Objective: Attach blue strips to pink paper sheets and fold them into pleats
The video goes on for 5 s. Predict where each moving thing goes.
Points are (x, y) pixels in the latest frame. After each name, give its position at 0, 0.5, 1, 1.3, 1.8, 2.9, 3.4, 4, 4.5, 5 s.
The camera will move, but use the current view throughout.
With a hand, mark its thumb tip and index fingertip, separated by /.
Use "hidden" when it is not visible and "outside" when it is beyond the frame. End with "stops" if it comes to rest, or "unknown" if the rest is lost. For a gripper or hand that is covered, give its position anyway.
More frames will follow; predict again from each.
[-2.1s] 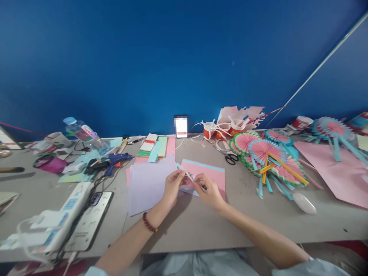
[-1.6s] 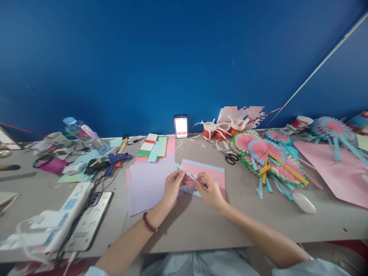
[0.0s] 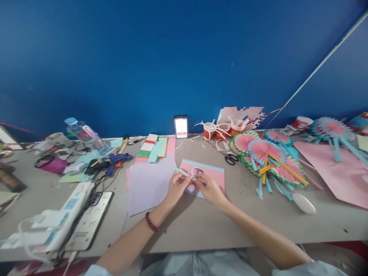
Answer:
light blue paper strip: (184, 173) (183, 172) (184, 175) (186, 177) (188, 177) (185, 174) (185, 175) (192, 180) (204, 177) (210, 193)
white tape roll: (197, 173) (199, 181) (199, 180) (200, 180) (200, 180) (205, 158) (204, 152) stops
pink sheet with blue borders: (204, 178) (197, 178) stops
left hand: (191, 177)/(191, 180) (191, 178)/(191, 180) (193, 180)/(194, 180) (194, 181)/(195, 181) (194, 181)/(195, 183) (190, 176)/(190, 176) (193, 178)/(191, 183) (197, 183)/(194, 188) (195, 187)/(198, 185) (199, 192)/(202, 192)
right hand: (195, 180)/(193, 177) (195, 182)/(195, 182) (197, 182)/(197, 184) (197, 182)/(199, 184) (195, 180)/(200, 184) (206, 164)/(206, 167) (203, 158)/(201, 159) (188, 175)/(188, 177) (205, 177)/(204, 179) (220, 196)/(214, 193)

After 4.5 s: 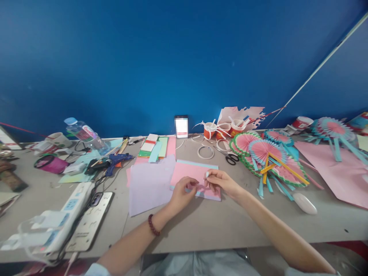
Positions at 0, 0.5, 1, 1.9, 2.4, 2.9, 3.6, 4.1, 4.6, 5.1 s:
light blue paper strip: (206, 177) (211, 193) (210, 196) (212, 196) (213, 197) (214, 195) (207, 178) (202, 170) (199, 175) (192, 176)
left hand: (196, 187)/(199, 185) (201, 192)/(203, 192) (198, 193)/(202, 193) (202, 198)/(205, 197) (202, 197)/(205, 197) (203, 196)/(206, 195) (202, 188)/(201, 190) (200, 188)/(203, 184) (200, 187)/(200, 187) (198, 185)/(198, 188)
right hand: (207, 177)/(206, 180) (222, 196)/(215, 193) (222, 198)/(217, 197) (220, 196)/(217, 196) (223, 197)/(221, 196) (221, 194)/(221, 195) (211, 182)/(211, 171) (207, 182)/(203, 181) (204, 183)/(202, 179) (203, 186)/(200, 186)

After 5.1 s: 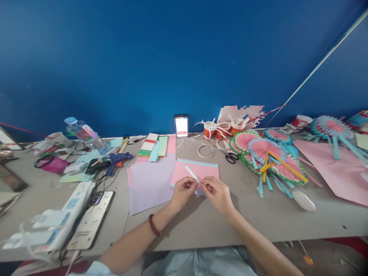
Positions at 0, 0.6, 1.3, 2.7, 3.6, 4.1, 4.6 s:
light blue paper strip: (193, 174) (198, 185) (198, 185) (211, 194) (211, 194) stops
left hand: (198, 183)/(198, 186) (198, 184)/(198, 186) (198, 183)/(198, 186) (196, 192)/(202, 191) (197, 197)/(204, 195) (202, 203)/(207, 196) (202, 203)/(207, 196)
right hand: (203, 184)/(200, 184) (203, 186)/(198, 186) (203, 186)/(198, 185) (219, 194)/(217, 195) (217, 193)/(213, 194) (218, 194)/(213, 195) (223, 194)/(218, 194)

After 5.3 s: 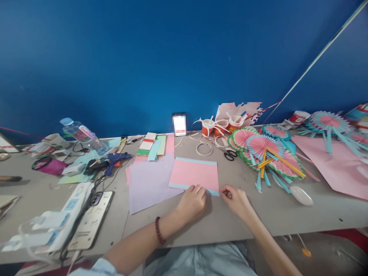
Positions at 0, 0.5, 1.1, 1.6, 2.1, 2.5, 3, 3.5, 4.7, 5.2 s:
light blue paper strip: (213, 193) (219, 193) (220, 193) (219, 193) (218, 193) (217, 194) hidden hidden (208, 180) (205, 180)
small blue paper scrap: hidden hidden hidden hidden (227, 194) (221, 176) (210, 156) stops
left hand: (203, 201)/(204, 199) (216, 204)/(219, 199) (216, 205)/(219, 200) (217, 205)/(220, 200) (214, 203)/(218, 199) (214, 202)/(217, 199) (213, 203)/(218, 198) (214, 202)/(216, 200) (206, 183)/(205, 190) (208, 183)/(206, 189)
right hand: (223, 193)/(221, 196) (223, 193)/(221, 196) (223, 193)/(220, 194) (225, 193)/(220, 195) (228, 192)/(226, 194) (222, 174)/(219, 174) (211, 155)/(209, 154) (219, 157)/(212, 154) (209, 174)/(210, 178) (209, 175)/(208, 175)

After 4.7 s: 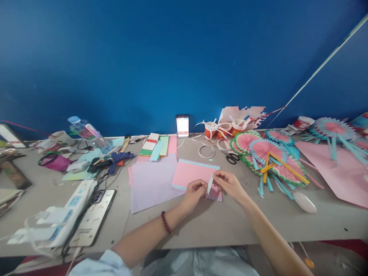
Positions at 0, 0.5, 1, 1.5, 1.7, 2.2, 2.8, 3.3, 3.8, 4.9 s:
light blue paper strip: (210, 182) (207, 182) (200, 178) (200, 178) (200, 179) (201, 180) (202, 180) (208, 184) (211, 181) (210, 184)
left hand: (208, 186)/(207, 192) (210, 186)/(209, 191) (205, 181)/(205, 184) (205, 182)/(206, 186) (205, 184)/(206, 188) (206, 185)/(207, 189) (205, 186)/(208, 189) (207, 187)/(207, 191) stops
right hand: (212, 176)/(212, 180) (212, 178)/(211, 177) (210, 181)/(206, 181) (210, 183)/(205, 183) (210, 183)/(205, 184) (211, 183)/(207, 184) (211, 183)/(208, 183) (210, 181)/(210, 184) (217, 174)/(216, 177) (216, 153)/(213, 153)

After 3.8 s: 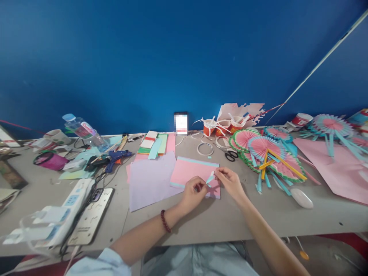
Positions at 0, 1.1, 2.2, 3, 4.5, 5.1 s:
left hand: (205, 188)/(207, 189) (209, 188)/(207, 190) (209, 183)/(207, 184) (206, 178)/(206, 183) (208, 180)/(206, 184) (211, 187)/(209, 190)
right hand: (215, 171)/(215, 174) (215, 151)/(211, 150) (208, 176)/(210, 177) (210, 173)/(208, 178) (207, 177)/(208, 180) (214, 178)/(206, 178)

